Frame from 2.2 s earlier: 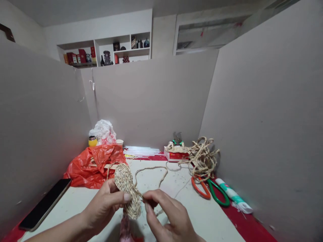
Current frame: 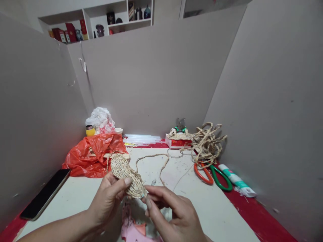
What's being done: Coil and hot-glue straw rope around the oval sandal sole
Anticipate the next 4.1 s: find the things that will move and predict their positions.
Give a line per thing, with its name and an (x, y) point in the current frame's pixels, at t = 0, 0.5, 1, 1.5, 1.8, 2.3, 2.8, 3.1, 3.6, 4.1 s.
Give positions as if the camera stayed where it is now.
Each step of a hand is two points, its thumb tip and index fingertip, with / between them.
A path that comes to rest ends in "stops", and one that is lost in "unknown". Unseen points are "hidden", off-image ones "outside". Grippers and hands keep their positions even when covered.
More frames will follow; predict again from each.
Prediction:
oval woven straw sole: (128, 176) (126, 174) (130, 172) (140, 166) (143, 167) (131, 180) (132, 208) (135, 204) (133, 198) (129, 209)
straw rope strand: (161, 155) (162, 155) (163, 156) (169, 158) (172, 160) (163, 159) (156, 159) stops
left hand: (133, 177)/(136, 178) (131, 174)/(133, 174) (136, 172)/(136, 168) (145, 167)/(140, 170) (141, 173)/(143, 168) (121, 181)/(128, 168) (133, 199)/(135, 188) (134, 199)/(135, 189) (134, 201)/(139, 184) (146, 201)/(141, 190)
right hand: (149, 200)/(143, 191) (148, 203)/(143, 183) (145, 195)/(146, 182) (152, 185)/(155, 177) (158, 187)/(162, 180) (153, 189)/(154, 180) (150, 205)/(143, 190) (152, 199)/(145, 185) (152, 197)/(145, 182) (146, 202)/(140, 186)

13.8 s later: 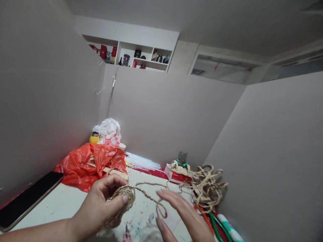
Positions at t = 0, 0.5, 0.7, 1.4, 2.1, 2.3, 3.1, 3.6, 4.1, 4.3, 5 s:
oval woven straw sole: (121, 204) (136, 201) (141, 198) (138, 191) (138, 191) (138, 191) (136, 191) (141, 191) (143, 200) (141, 206) (139, 212)
straw rope strand: (154, 200) (158, 185) (159, 182) (154, 186) (154, 186) (154, 187) (145, 235) (153, 235) outside outside outside
left hand: (130, 195)/(127, 191) (147, 188)/(143, 182) (152, 181)/(143, 165) (146, 177)/(142, 169) (145, 175)/(142, 167) (145, 175)/(141, 166) (141, 171)/(135, 167) (138, 166)/(139, 165) (138, 167)/(133, 173) (137, 170)/(134, 175) (137, 178)/(132, 187)
right hand: (163, 215)/(162, 191) (165, 196)/(161, 191) (167, 191)/(161, 186) (159, 193)/(155, 184) (159, 192)/(155, 188) (158, 193)/(154, 189) (146, 195)/(145, 181) (150, 192)/(150, 175) (153, 197)/(149, 181) (152, 202)/(147, 184) (151, 209)/(143, 193)

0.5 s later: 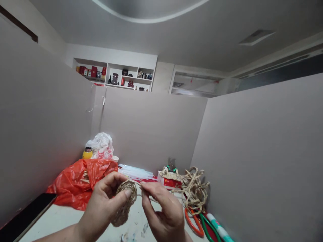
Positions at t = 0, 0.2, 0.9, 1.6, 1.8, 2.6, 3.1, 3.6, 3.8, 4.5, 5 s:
oval woven straw sole: (124, 201) (128, 198) (126, 194) (126, 194) (126, 194) (125, 195) (129, 194) (130, 200) (128, 205) (126, 210) (126, 212)
straw rope strand: (140, 186) (141, 184) (138, 188) (139, 188) (139, 189) (132, 230) (138, 228) (144, 234) (142, 240) (144, 239) outside
left hand: (132, 189)/(129, 186) (135, 183)/(129, 172) (132, 181)/(129, 175) (132, 180)/(129, 174) (131, 180)/(129, 173) (129, 177)/(124, 175) (125, 172)/(127, 172) (125, 173)/(122, 179) (124, 176)/(122, 180) (125, 182)/(121, 190) (127, 183)/(122, 195)
right hand: (146, 194)/(141, 189) (148, 190)/(142, 185) (144, 194)/(139, 186) (143, 193)/(139, 189) (143, 194)/(138, 189) (134, 198)/(132, 185) (137, 194)/(135, 179) (138, 197)/(134, 184) (137, 201)/(132, 186) (137, 207)/(129, 193) (137, 210)/(127, 194)

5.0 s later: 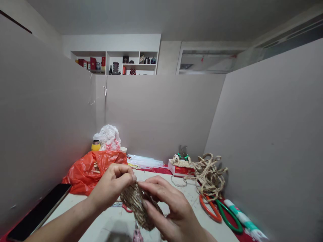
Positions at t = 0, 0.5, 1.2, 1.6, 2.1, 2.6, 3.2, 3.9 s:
oval woven straw sole: (137, 204) (142, 192) (142, 195) (144, 188) (138, 187) (140, 187) (141, 188) (138, 179)
straw rope strand: (163, 237) (163, 230) (165, 235) (163, 228) (155, 224) (160, 228) (159, 223) (156, 214)
left hand: (136, 174)/(132, 187) (146, 183)/(147, 179) (146, 185)/(146, 181) (148, 186)/(148, 175) (144, 180)/(145, 177) (144, 179)/(143, 177) (145, 179)/(143, 180) (144, 176)/(142, 175)
right hand: (149, 201)/(137, 186) (149, 189)/(148, 176) (154, 199)/(147, 175) (151, 188)/(149, 171) (147, 191)/(145, 172) (148, 188)/(147, 178) (151, 191)/(146, 180) (146, 184)/(144, 177)

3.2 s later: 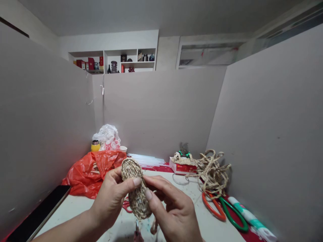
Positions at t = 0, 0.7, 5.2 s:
oval woven straw sole: (137, 188) (134, 180) (122, 220)
straw rope strand: (154, 226) (152, 216) (151, 185)
left hand: (141, 180)/(139, 180) (140, 176)/(139, 175) (123, 218)/(129, 209)
right hand: (147, 191)/(141, 181) (142, 184)/(141, 177) unknown

